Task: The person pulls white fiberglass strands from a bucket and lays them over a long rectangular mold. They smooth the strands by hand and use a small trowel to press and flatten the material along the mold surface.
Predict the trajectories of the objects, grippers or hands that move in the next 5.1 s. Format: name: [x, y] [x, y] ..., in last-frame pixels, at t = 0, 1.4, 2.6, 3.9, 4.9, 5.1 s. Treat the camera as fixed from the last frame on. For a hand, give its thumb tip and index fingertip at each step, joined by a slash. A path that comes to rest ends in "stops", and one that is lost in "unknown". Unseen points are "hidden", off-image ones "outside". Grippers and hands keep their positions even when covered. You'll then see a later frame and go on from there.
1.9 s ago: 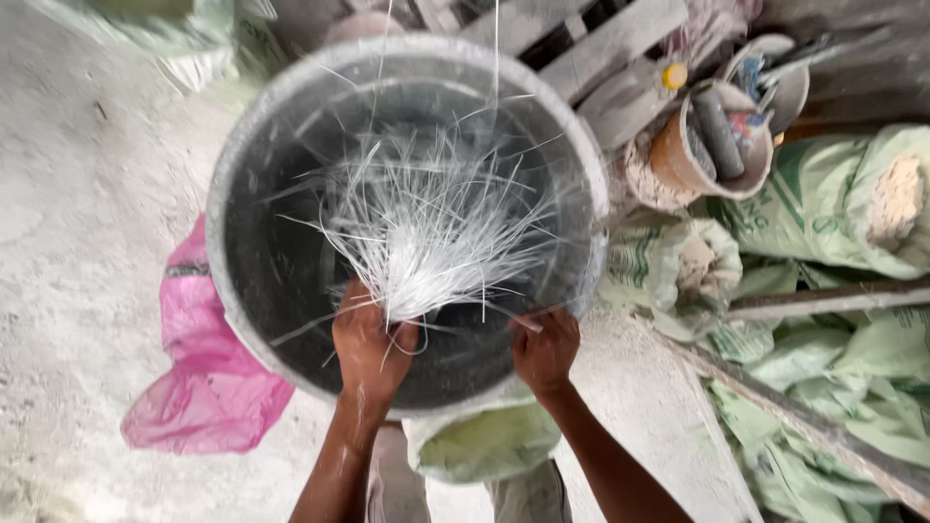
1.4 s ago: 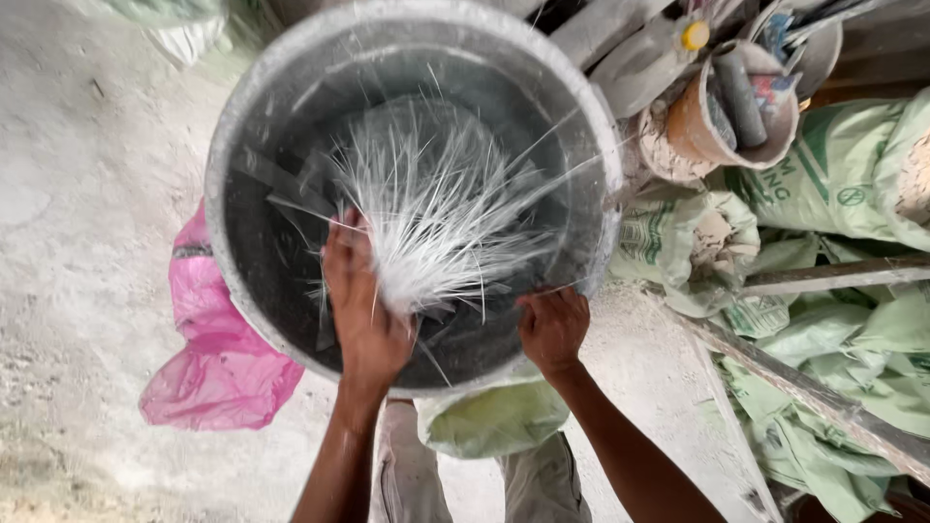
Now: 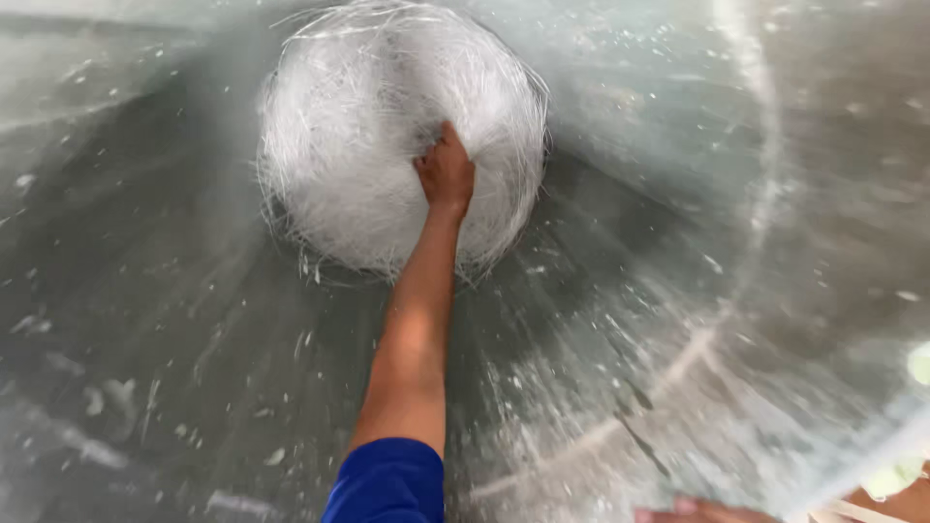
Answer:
bundle of white fiberglass strands: [436, 131] outside [453, 290] [406, 127] hidden outside
left hand: [464, 140]/[447, 100] outside [655, 482]/[608, 374] [351, 131]/[366, 97] unknown
right hand: [681, 477]/[658, 476] [580, 427]/[578, 419] [567, 423]/[575, 418] [621, 474]/[595, 465] outside outside

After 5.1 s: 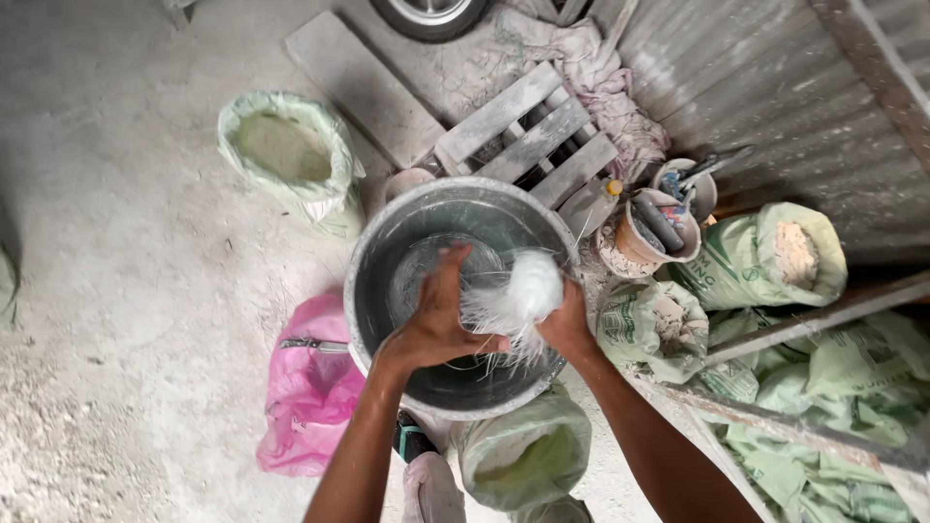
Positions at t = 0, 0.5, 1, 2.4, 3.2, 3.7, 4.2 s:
bundle of white fiberglass strands: [523, 293] [598, 245] [860, 459] outside outside outside outside
left hand: [502, 343]/[471, 257] [517, 326]/[513, 288] [594, 308]/[568, 275] outside outside outside outside
right hand: [519, 295]/[529, 266] [644, 212]/[629, 182] outside/[923, 408] outside outside outside outside

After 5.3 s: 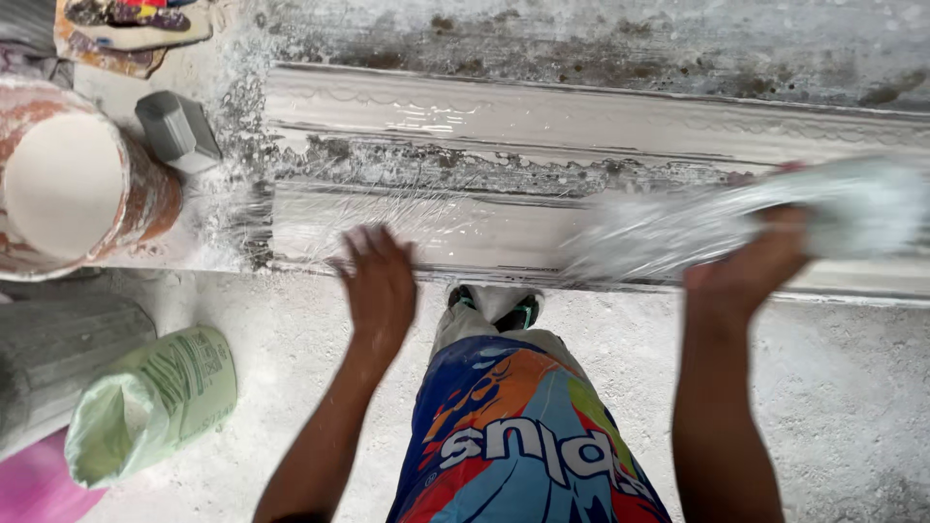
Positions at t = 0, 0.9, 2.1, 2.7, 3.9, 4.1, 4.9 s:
bundle of white fiberglass strands: [777, 214] [830, 226] outside outside outside outside outside
left hand: [411, 243]/[376, 222] [503, 266]/[505, 266] [605, 265]/[608, 258] [590, 265]/[590, 257] [652, 260]/[644, 259] [696, 265]/[681, 239] [877, 301]/[877, 283]
right hand: [799, 193]/[800, 167] [852, 233]/[847, 199] outside outside outside outside outside

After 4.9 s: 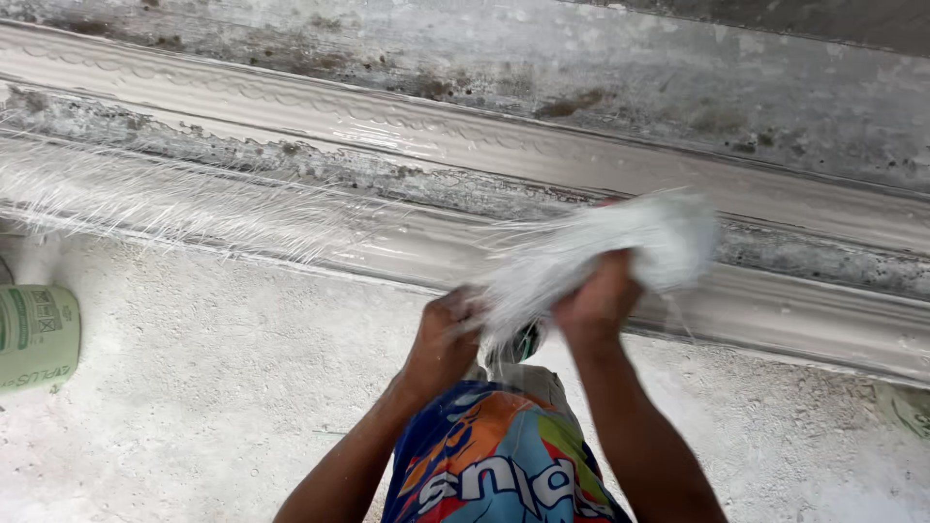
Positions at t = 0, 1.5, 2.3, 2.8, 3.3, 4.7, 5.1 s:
bundle of white fiberglass strands: [603, 250] [832, 304] [903, 313] outside outside [904, 355] outside
left hand: [467, 305]/[467, 287] [413, 263]/[407, 259] [504, 278]/[496, 255] [526, 284]/[515, 271] [587, 298]/[579, 293] [762, 380]/[779, 361] [710, 317]/[688, 305]
right hand: [627, 234]/[629, 213] outside/[923, 290] outside outside outside outside outside

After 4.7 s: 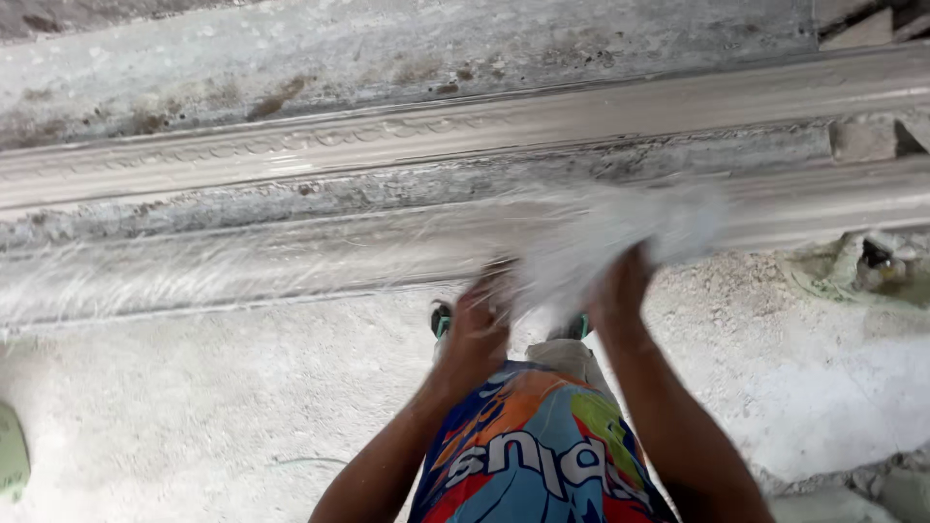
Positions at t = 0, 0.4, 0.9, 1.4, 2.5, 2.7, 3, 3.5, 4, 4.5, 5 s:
bundle of white fiberglass strands: [610, 235] [862, 127] [919, 113] outside outside outside outside outside outside outside outside
left hand: [495, 300]/[500, 277] [446, 254]/[427, 249] [510, 258]/[497, 250] [565, 258]/[568, 253] [665, 245]/[666, 242] [681, 237]/[663, 235] [739, 247]/[741, 249] [774, 263]/[778, 259] [876, 257]/[874, 251] outside/[915, 225] [857, 211]/[828, 196]
right hand: [699, 232]/[657, 192] outside/[884, 98] outside outside outside outside outside outside outside outside outside

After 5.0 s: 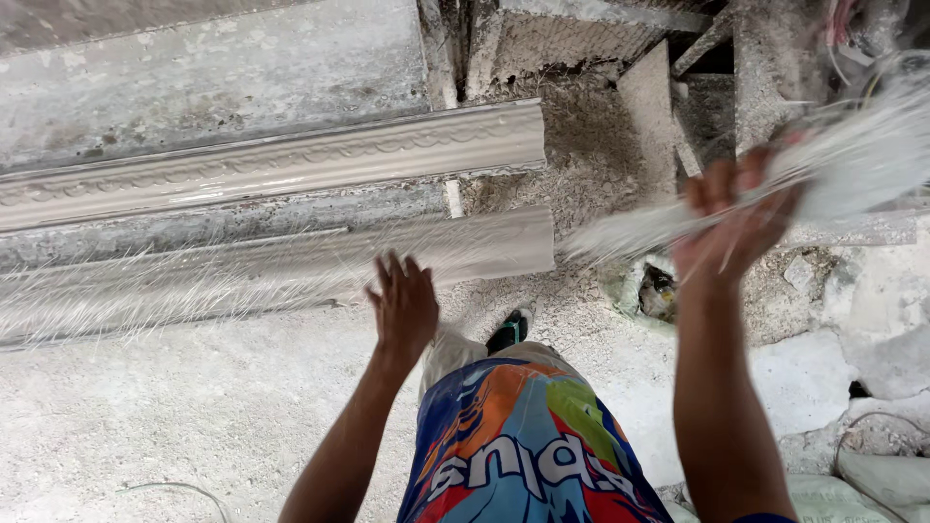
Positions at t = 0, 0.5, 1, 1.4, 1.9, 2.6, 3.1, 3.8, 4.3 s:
bundle of white fiberglass strands: [792, 174] [841, 196] [869, 220] [778, 242] [910, 234] [854, 213] [717, 138] [256, 194] [122, 191]
left hand: [439, 266]/[426, 250] [484, 254]/[476, 248] [532, 261]/[527, 259] [539, 265]/[536, 246] [517, 243]/[504, 223] [519, 242]/[502, 220] [364, 264]/[358, 270] [19, 304]/outside outside
right hand: [802, 173]/[776, 141] outside/[906, 161] [866, 214]/[825, 200] [767, 256]/[743, 226] [910, 240]/[885, 199] [836, 220]/[802, 188] [767, 110]/[749, 92] [253, 195]/[233, 182] [118, 146]/[113, 170]

